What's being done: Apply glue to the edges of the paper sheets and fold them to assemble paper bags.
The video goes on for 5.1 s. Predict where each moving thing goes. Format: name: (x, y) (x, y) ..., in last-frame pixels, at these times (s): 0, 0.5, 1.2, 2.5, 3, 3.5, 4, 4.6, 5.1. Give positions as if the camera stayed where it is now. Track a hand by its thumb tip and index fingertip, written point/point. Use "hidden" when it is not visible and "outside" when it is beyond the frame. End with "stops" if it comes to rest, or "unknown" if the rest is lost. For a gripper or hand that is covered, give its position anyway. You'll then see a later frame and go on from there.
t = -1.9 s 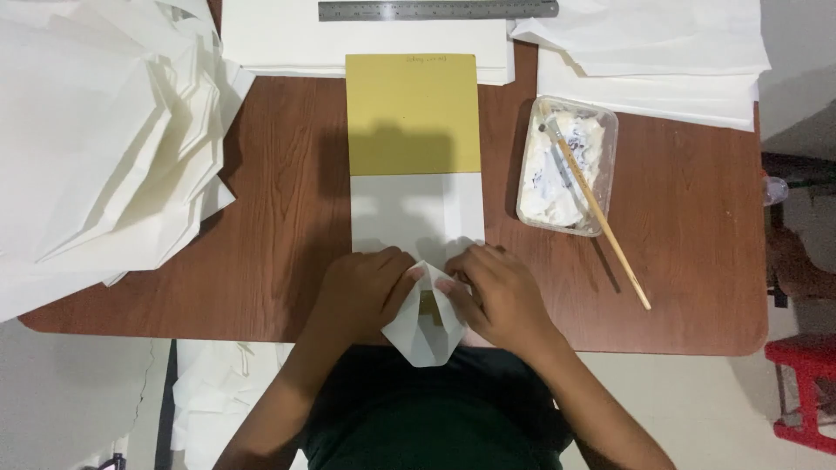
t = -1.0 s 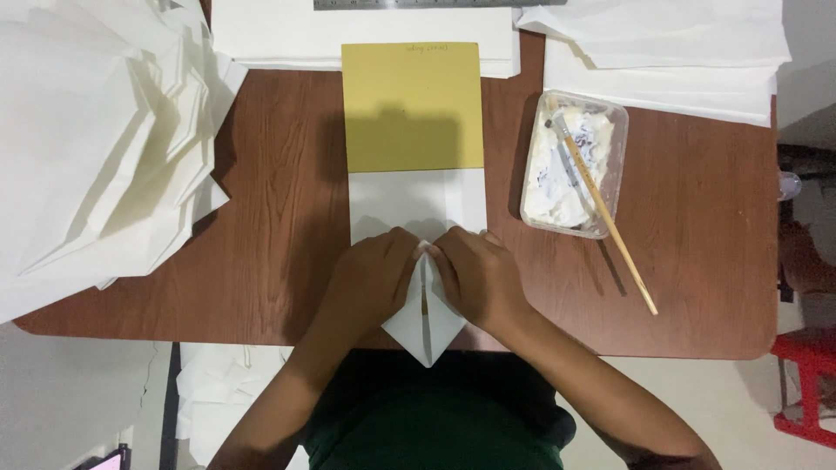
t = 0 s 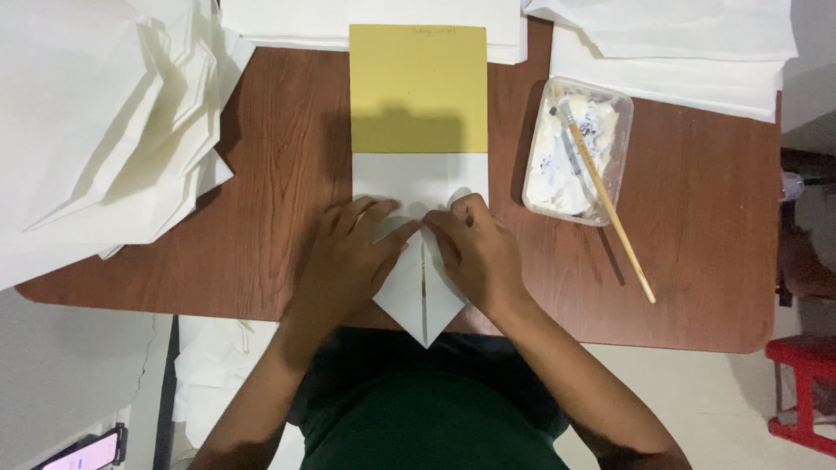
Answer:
left hand: (403, 242)/(412, 226) (391, 252)/(393, 244) (392, 248)/(390, 248) (400, 258)/(407, 254) (386, 258)/(390, 265) (378, 258)/(386, 261) (384, 269)/(390, 278) (389, 272)/(407, 233) (414, 307)/(409, 232)
right hand: (438, 225)/(436, 220) (449, 263)/(448, 241) (440, 252)/(460, 250) (445, 261)/(455, 251) (453, 255)/(454, 247) (453, 268)/(440, 268) (451, 277)/(460, 304) (453, 261)/(422, 233) (432, 339)/(427, 325)

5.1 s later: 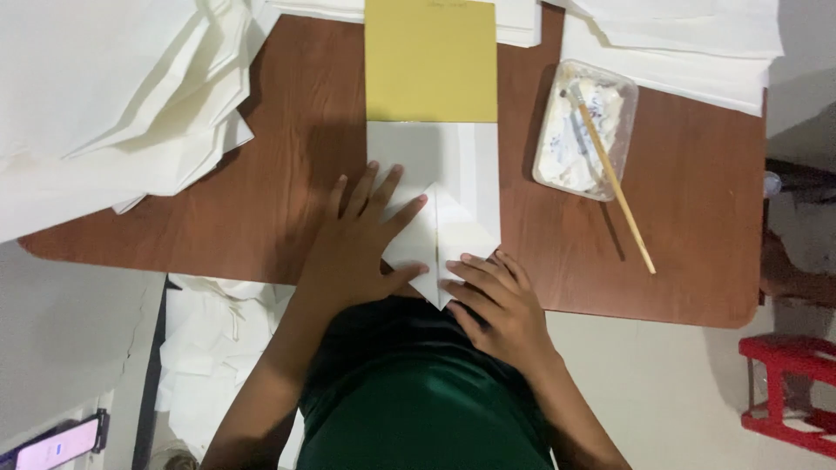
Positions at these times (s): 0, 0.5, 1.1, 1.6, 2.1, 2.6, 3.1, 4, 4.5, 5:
white paper bag: (435, 202) (432, 212) (430, 225) (427, 220) (430, 216) (430, 213) (430, 214) (424, 214) (384, 205) (384, 205)
wooden glue brush: (613, 176) (613, 176) (613, 176) (613, 176) (613, 176) (613, 176) (613, 176) (616, 175) (774, 133) (772, 93)
clear plastic glue tub: (585, 131) (585, 131) (585, 131) (585, 131) (585, 131) (585, 131) (585, 131) (585, 131) (583, 134) (567, 177)
left hand: (428, 272)/(424, 199) (429, 301)/(428, 257) (424, 292)/(433, 284) (418, 294)/(412, 287) (418, 286)/(407, 283) (414, 275)/(431, 265) (423, 300)/(423, 254) (467, 267)/(468, 235) (537, 215)/(559, 171) (559, 235)/(558, 173)
right hand: (445, 303)/(441, 289) (449, 281)/(458, 287) (465, 288)/(460, 290) (466, 284)/(465, 277) (453, 275)/(473, 269) (442, 254)/(471, 260) (443, 283)/(464, 256) (604, 155)/(606, 135) (740, 111)/(723, 76) (749, 92)/(717, 105)

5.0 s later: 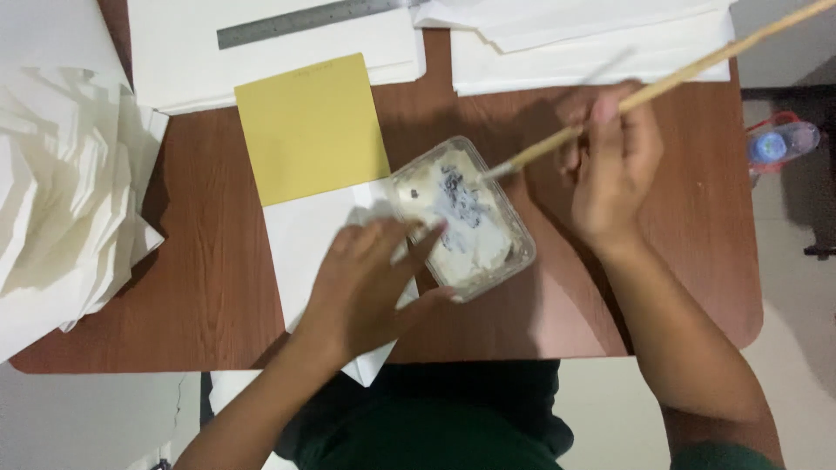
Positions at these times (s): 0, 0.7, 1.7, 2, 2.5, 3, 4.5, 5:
wooden glue brush: (653, 91) (587, 154) (612, 172) (606, 140) (607, 184) (614, 187) (610, 177) (582, 109)
clear plastic glue tub: (461, 219) (466, 223) (464, 221) (463, 220) (464, 220) (464, 221) (465, 222) (476, 209)
left hand: (450, 292)/(440, 222) (441, 305)/(420, 154) (442, 305)/(418, 154) (445, 308)/(420, 153) (445, 307)/(420, 153) (445, 306)/(421, 155) (445, 306)/(419, 156) (470, 295)/(416, 149)
right hand: (607, 104)/(583, 122) (484, 179)/(487, 189) (511, 169)/(502, 172) (510, 170)/(503, 186) (516, 175)/(502, 176) (502, 190)/(494, 194) (512, 180)/(507, 189) (530, 135)/(526, 157)

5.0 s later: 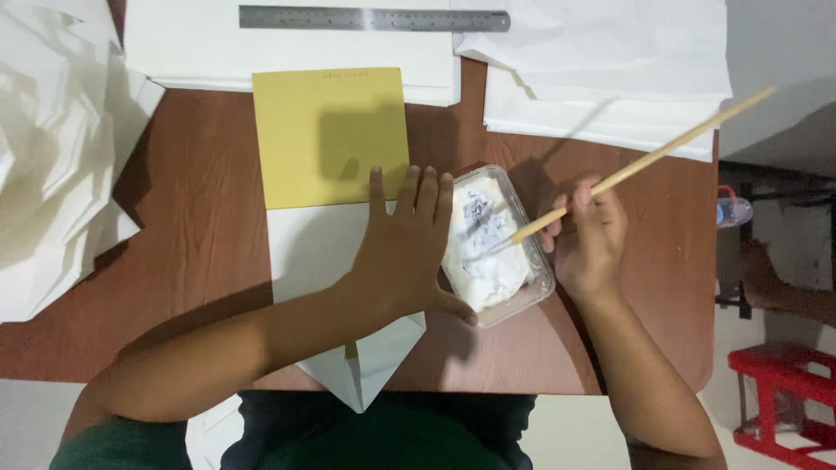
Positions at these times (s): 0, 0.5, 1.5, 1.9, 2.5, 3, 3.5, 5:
white paper bag: (330, 277) (330, 277) (346, 290) (342, 293) (348, 285) (346, 285) stops
wooden glue brush: (620, 176) (679, 209) (382, 387) (469, 266) (475, 305) (400, 376) (495, 281) (487, 230)
left hand: (475, 327)/(445, 177) (352, 263)/(344, 237) (358, 283)/(337, 277) (352, 275)/(338, 273) (359, 268)/(337, 268) (359, 271)/(329, 268) (351, 264)/(343, 269) (350, 258)/(333, 270)
right hand: (576, 193)/(567, 212) (684, 187)/(683, 205) (335, 370)/(358, 354) (388, 283)/(381, 290) (378, 302)/(380, 303) (361, 357)/(370, 346) (405, 290)/(402, 296) (405, 272)/(404, 283)

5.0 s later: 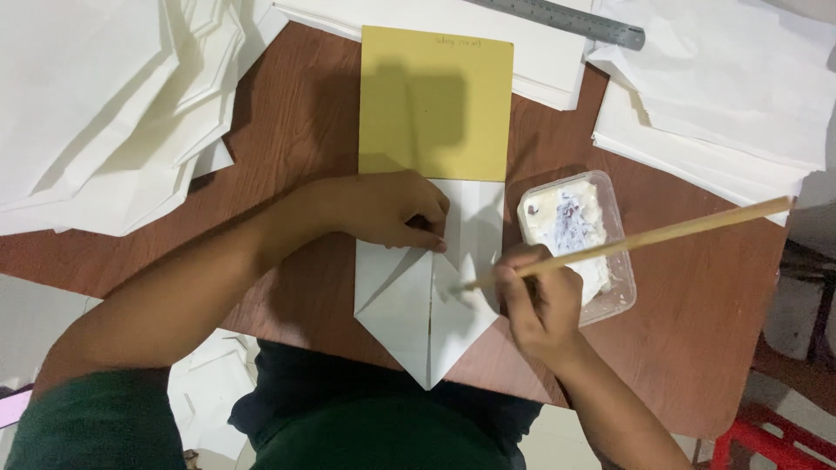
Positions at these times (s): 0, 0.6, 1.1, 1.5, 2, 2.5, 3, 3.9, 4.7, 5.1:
wooden glue brush: (607, 248) (619, 283) (622, 312) (595, 344) (572, 367) (568, 370) (509, 386) (614, 297) (631, 324) (602, 317)
left hand: (447, 242)/(423, 250) (454, 244)/(422, 249) (454, 239)/(430, 245) (450, 241)/(432, 249) (449, 243)/(422, 248) (445, 243)/(428, 247) (442, 247)/(415, 245) (458, 245)/(427, 246) (467, 226)/(473, 200) (507, 234)/(488, 240)
right hand: (506, 269)/(499, 279) (506, 264)/(495, 275) (504, 266)/(495, 269) (466, 296)/(483, 312) (468, 294)/(480, 306) (467, 302)/(479, 307) (452, 346)/(470, 343) (490, 267)/(487, 265) (537, 272)/(545, 266) (643, 342)/(626, 324)

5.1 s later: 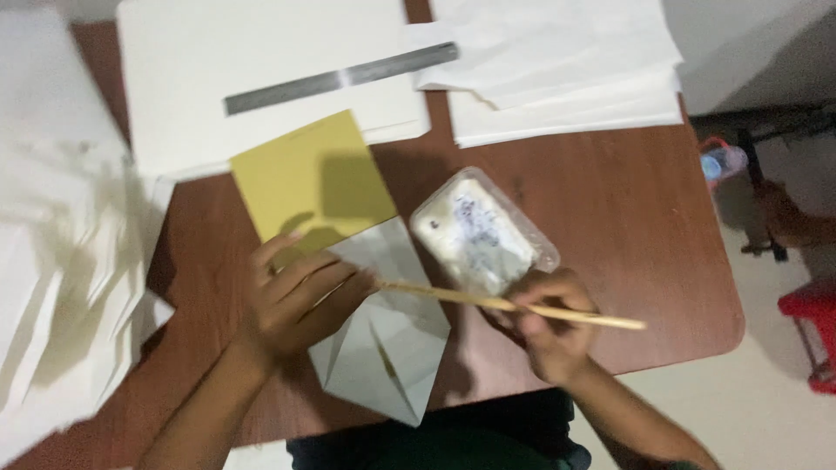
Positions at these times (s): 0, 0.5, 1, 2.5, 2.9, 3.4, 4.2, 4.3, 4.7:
wooden glue brush: (496, 303) (518, 255) (511, 238) stops
left hand: (375, 273)/(361, 284) (443, 215)/(453, 202) (338, 359)/(338, 347) (333, 349)/(340, 348) (328, 358)/(347, 370) (346, 390)/(361, 363) (348, 371)/(355, 365) (350, 370)/(355, 367) (349, 400)/(366, 369)
right hand: (525, 313)/(516, 300) (594, 299)/(604, 296) (566, 364)/(553, 332) (425, 313)/(414, 319) (416, 321)/(405, 324) (393, 387)/(380, 362) (388, 359)/(386, 357) (385, 360)/(387, 359) (397, 378)/(385, 368)

